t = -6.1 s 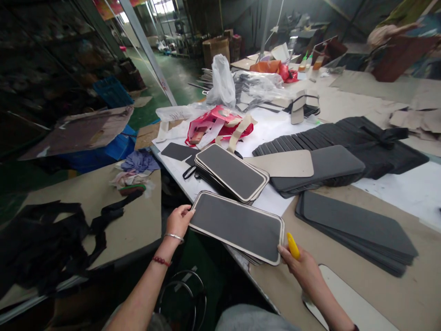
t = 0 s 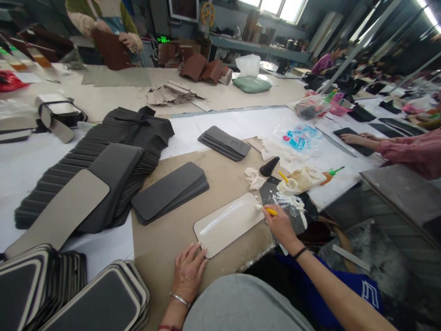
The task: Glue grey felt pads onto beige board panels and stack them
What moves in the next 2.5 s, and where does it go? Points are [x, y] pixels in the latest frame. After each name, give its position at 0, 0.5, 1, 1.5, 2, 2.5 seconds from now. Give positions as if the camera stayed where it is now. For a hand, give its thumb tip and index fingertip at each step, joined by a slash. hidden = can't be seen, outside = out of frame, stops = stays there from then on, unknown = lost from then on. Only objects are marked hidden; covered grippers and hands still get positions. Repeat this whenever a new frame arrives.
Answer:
yellow glue brush: [268, 211] [223, 253] [264, 208] [264, 206] [218, 225] [243, 236]
right hand: [264, 210]/[263, 209] [220, 253]/[215, 253] [260, 206]/[259, 207] [257, 206]/[257, 205] [211, 224]/[210, 226] [242, 231]/[240, 231]

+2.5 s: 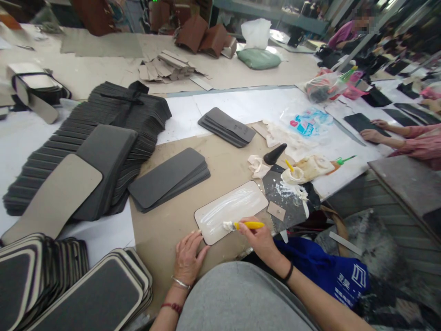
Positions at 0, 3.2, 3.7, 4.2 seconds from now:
grey felt pad: [167, 176] hidden hidden [203, 170]
yellow glue brush: [246, 225] hidden hidden [256, 175]

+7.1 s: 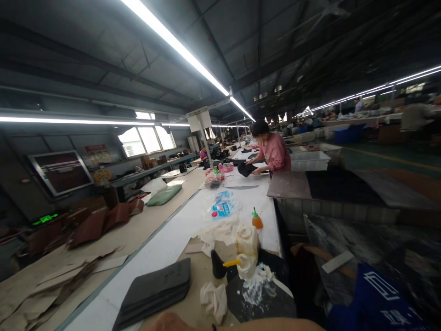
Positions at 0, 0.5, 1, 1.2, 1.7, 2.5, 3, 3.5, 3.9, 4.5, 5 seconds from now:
yellow glue brush: hidden hidden [193, 312] [220, 319] outside outside outside [228, 328] [228, 324] outside outside

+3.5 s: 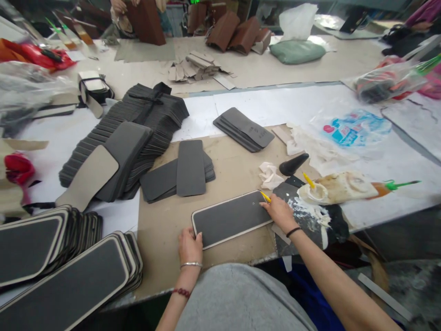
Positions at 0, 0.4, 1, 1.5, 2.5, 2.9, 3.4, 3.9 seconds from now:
beige board panel: [233, 219] [233, 219] [209, 230] stops
grey felt pad: [233, 219] [234, 218] [212, 228] [208, 230] stops
yellow glue brush: [267, 198] [268, 196] [250, 206] [247, 209] [244, 216] [251, 198] [272, 204] [250, 202]
left hand: [198, 233]/[194, 230] [200, 234]/[197, 234] [172, 242]/[169, 240] [232, 231]/[234, 222] [230, 231]/[232, 213] [230, 231]/[232, 217] [230, 230]/[231, 208] [229, 230]/[233, 214]
right hand: [263, 203]/[270, 202] [262, 202]/[270, 202] [244, 213]/[250, 213] [245, 213]/[246, 206] [246, 213]/[245, 214] [248, 191]/[246, 201] [267, 197]/[265, 204] [250, 194]/[249, 203]

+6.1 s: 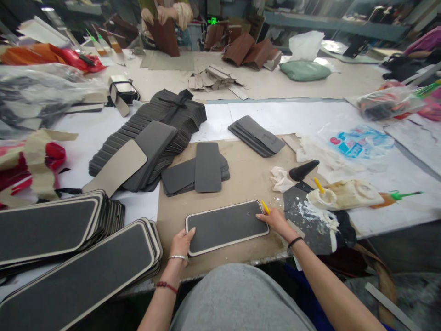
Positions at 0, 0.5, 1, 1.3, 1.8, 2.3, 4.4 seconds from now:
beige board panel: [227, 227] [228, 226] [229, 225] [218, 227] [46, 310] [63, 296] [77, 263]
grey felt pad: [227, 227] [228, 226] [229, 225] [221, 225] [57, 303] [71, 291] [77, 263]
yellow glue brush: [266, 209] [266, 209] [271, 206] [269, 199] [143, 230] [149, 229] hidden
left hand: [197, 228]/[197, 228] [196, 228]/[197, 228] [198, 228]/[197, 228] [165, 243]/[169, 243] outside outside unknown
right hand: [258, 215]/[265, 219] [257, 215]/[264, 219] [261, 213]/[270, 217] [252, 205]/[263, 210] [127, 248]/[139, 245] [138, 245]/[149, 240] [157, 156]/[157, 152]

